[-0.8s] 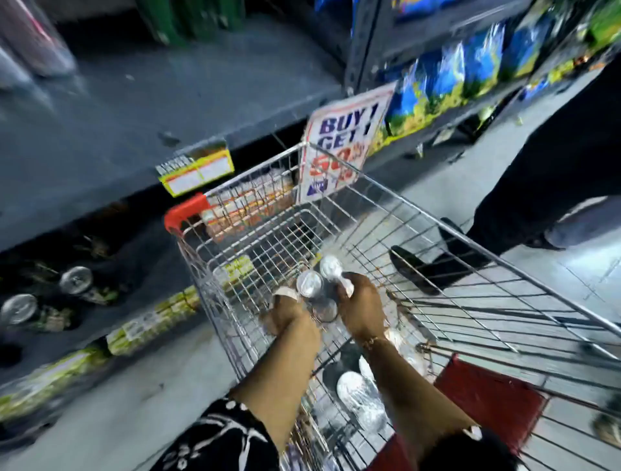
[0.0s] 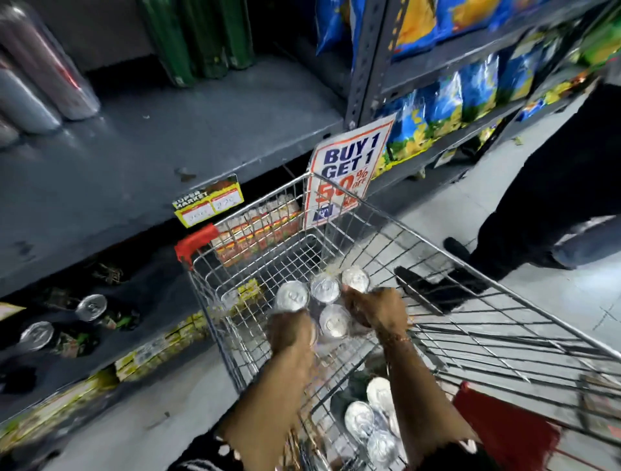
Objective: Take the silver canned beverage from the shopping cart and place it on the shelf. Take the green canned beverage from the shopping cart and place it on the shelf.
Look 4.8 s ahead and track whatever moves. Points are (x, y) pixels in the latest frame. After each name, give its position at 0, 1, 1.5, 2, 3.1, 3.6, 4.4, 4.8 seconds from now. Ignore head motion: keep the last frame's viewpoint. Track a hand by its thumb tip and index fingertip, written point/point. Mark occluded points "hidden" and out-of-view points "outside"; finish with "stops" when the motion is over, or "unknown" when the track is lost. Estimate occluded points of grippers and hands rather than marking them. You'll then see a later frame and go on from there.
silver can six-pack: (323, 311) (13, 161) outside stops
green can six-pack: (370, 416) hidden hidden (383, 395) (282, 69) (197, 58) (226, 51) (235, 61)
left hand: (305, 310)/(299, 317) outside (212, 221)/(200, 187) (355, 405)/(378, 425) (238, 82)/(236, 98) (156, 59)/(168, 74) (181, 69)/(195, 84) (191, 85)/(198, 83)
right hand: (342, 283)/(361, 312) (37, 91)/(45, 113) (243, 196)/(233, 199) (382, 381)/(403, 389) (323, 41)/(349, 80) (239, 44)/(250, 64) (293, 22)/(292, 45) (301, 30)/(299, 45)

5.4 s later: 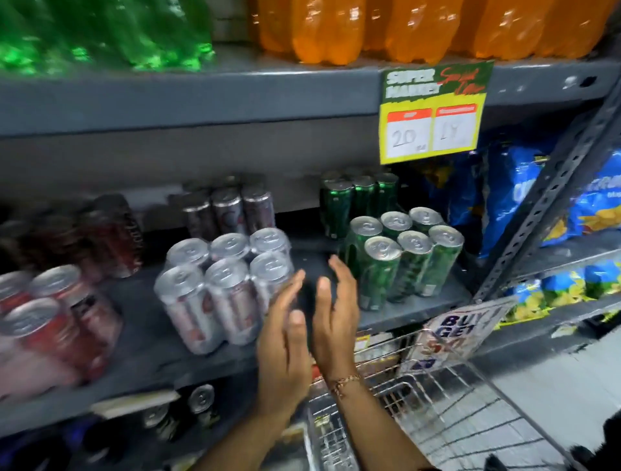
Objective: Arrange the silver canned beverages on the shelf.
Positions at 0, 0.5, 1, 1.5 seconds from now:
silver can six-pack: (226, 288) (239, 287) (242, 289) (247, 287)
left hand: (297, 303)/(308, 274) (155, 312)/(185, 289) (164, 312)/(200, 297) (182, 306)/(207, 296)
right hand: (322, 276)/(331, 252) (277, 278)/(283, 263) (285, 276)/(287, 262) (289, 273)/(283, 265)

